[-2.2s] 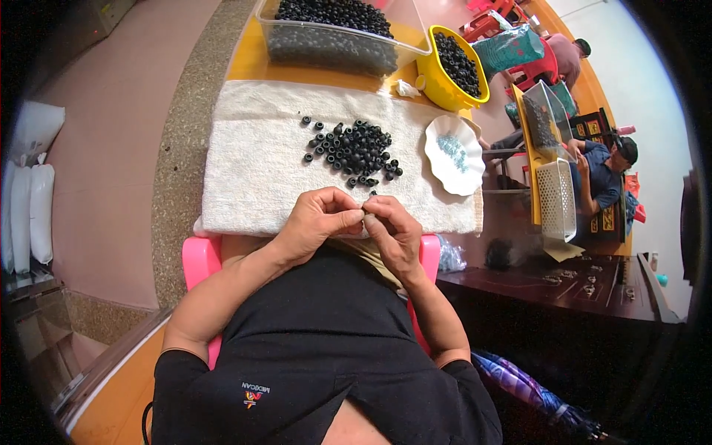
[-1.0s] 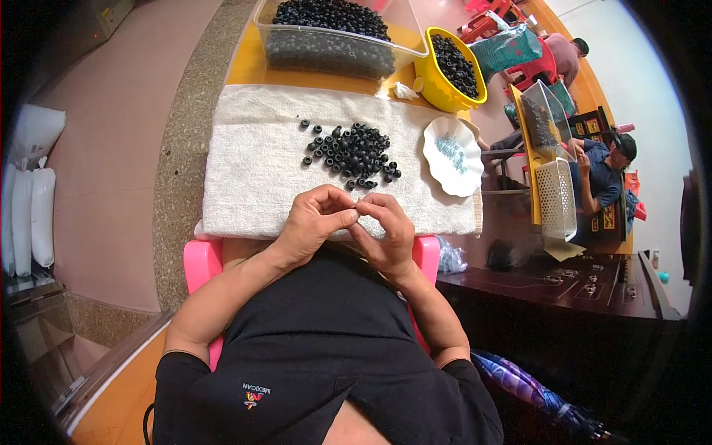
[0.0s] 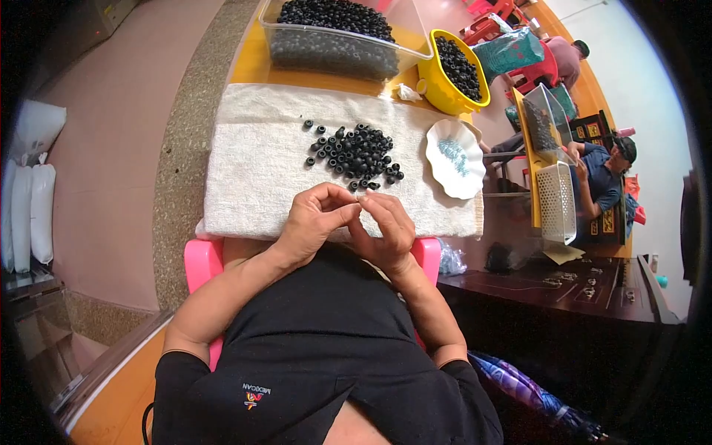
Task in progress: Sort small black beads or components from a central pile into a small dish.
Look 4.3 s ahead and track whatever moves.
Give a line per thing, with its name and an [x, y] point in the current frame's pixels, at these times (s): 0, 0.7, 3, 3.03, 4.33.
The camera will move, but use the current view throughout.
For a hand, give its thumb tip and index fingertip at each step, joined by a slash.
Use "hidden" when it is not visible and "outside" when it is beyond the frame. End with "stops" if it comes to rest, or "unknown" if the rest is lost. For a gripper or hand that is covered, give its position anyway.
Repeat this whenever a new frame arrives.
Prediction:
black plastic cap: [390, 179] [390, 179] [386, 177] [386, 177] [362, 218]
right hand: [356, 212]/[364, 198] [356, 215]/[374, 192] [395, 187]/[389, 180] [396, 188]/[389, 180] [358, 226]/[364, 213]

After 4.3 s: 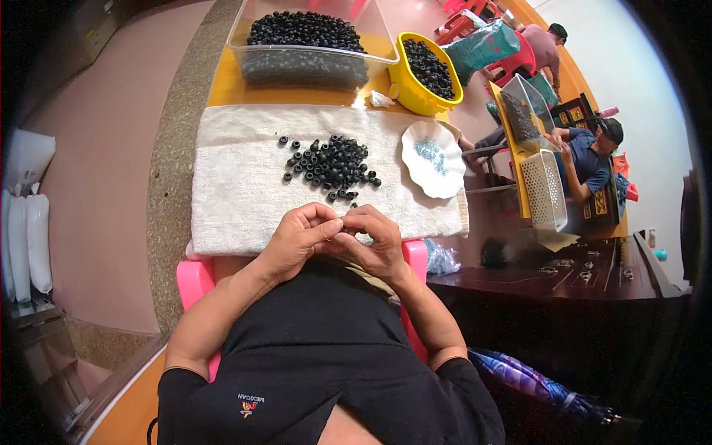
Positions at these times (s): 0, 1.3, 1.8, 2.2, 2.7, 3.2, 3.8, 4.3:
tiny clear bluish lens: hidden hidden hidden hidden [424, 161] [370, 219] [346, 228] hidden
right hand: [339, 235]/[343, 222] [440, 177]/[439, 172] [430, 174]/[433, 167] [424, 167]/[422, 160] [430, 167]/[426, 162] [377, 210]/[374, 206] [348, 233]/[347, 229] [359, 227]/[358, 219]

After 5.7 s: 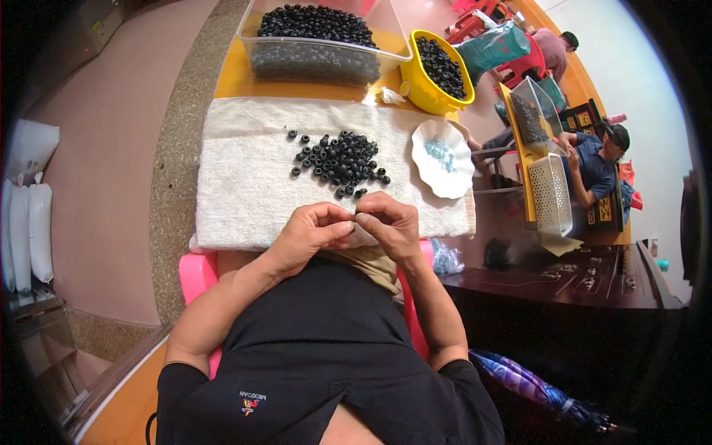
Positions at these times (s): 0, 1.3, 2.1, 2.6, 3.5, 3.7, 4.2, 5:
right hand: [360, 218]/[358, 210] [361, 228]/[356, 221] [360, 233]/[358, 225] [359, 230]/[357, 222] [354, 232]/[355, 214] stops

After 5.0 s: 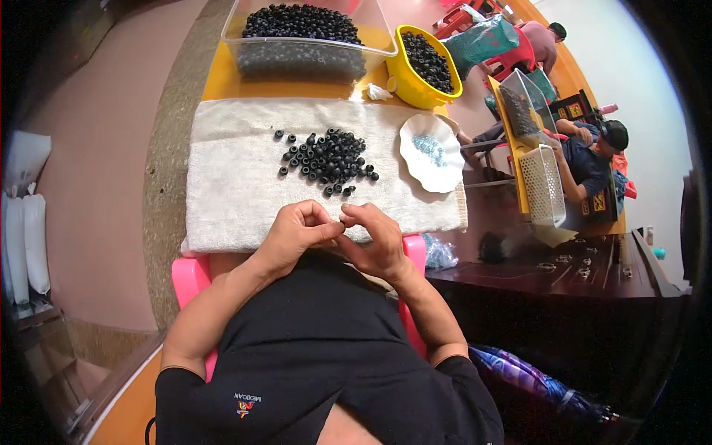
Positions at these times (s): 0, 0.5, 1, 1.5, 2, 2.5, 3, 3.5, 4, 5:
black plastic cap: [374, 177] [374, 177] [374, 177] [374, 177] [375, 180] [341, 218] [339, 220] [339, 225] [340, 227] [336, 222]
left hand: [337, 227]/[329, 226] [334, 222]/[334, 220] [331, 217]/[330, 216] [331, 216]/[331, 216] [332, 216]/[331, 215] [334, 217]/[340, 212] [337, 224]/[338, 220] stops
right hand: [343, 233]/[346, 207] [396, 177]/[400, 164] [443, 100]/[448, 88] [376, 185]/[377, 171] [379, 186]/[377, 176] [339, 224]/[341, 210] [338, 232]/[342, 219] [347, 229]/[346, 223] [348, 229]/[345, 222] [372, 193]/[373, 186]

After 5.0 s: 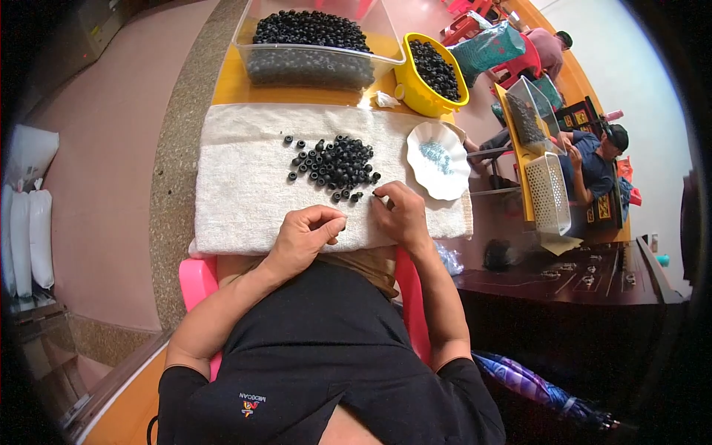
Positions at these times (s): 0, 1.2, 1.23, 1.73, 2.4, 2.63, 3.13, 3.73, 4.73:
small black insert ring: [373, 196] [372, 197] [372, 197] [372, 197] [372, 197] [372, 197] [372, 197] hidden [347, 217]
tiny clear bluish lens: hidden [424, 160] [423, 159] [360, 231] [351, 233] hidden hidden hidden hidden
left hand: [343, 221]/[344, 224] [339, 222]/[342, 220] [339, 223]/[342, 220] [343, 230]/[346, 224] [345, 236]/[347, 232] [344, 234]/[346, 230] [342, 226]/[343, 220] stops
right hand: [378, 200]/[379, 192] [428, 167]/[426, 160] [428, 167]/[426, 159] [364, 235]/[363, 227] [353, 239]/[352, 237] [351, 238]/[349, 232] [383, 200]/[382, 192] [379, 200]/[379, 197] [353, 226]/[353, 220]

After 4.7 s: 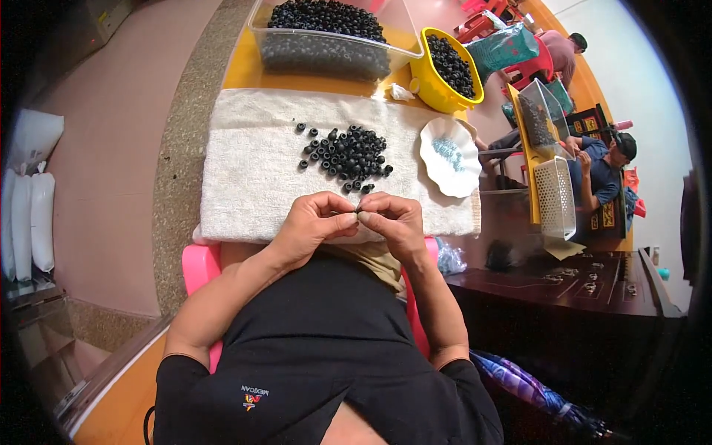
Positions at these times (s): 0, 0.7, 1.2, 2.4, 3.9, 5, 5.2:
black plastic cap: [357, 212] [357, 214] [356, 214] [379, 195] hidden hidden hidden
left hand: [350, 216]/[352, 211] [351, 219]/[353, 215] [350, 217]/[351, 214] [350, 213]/[349, 210] [349, 211]/[349, 210] [356, 228]/[358, 224] [353, 222]/[356, 218]
right hand: [363, 219]/[363, 213] [365, 221]/[363, 214] [362, 222]/[364, 206] [376, 200]/[383, 184] [389, 180]/[389, 172] [353, 238]/[362, 224] [352, 236]/[359, 220]

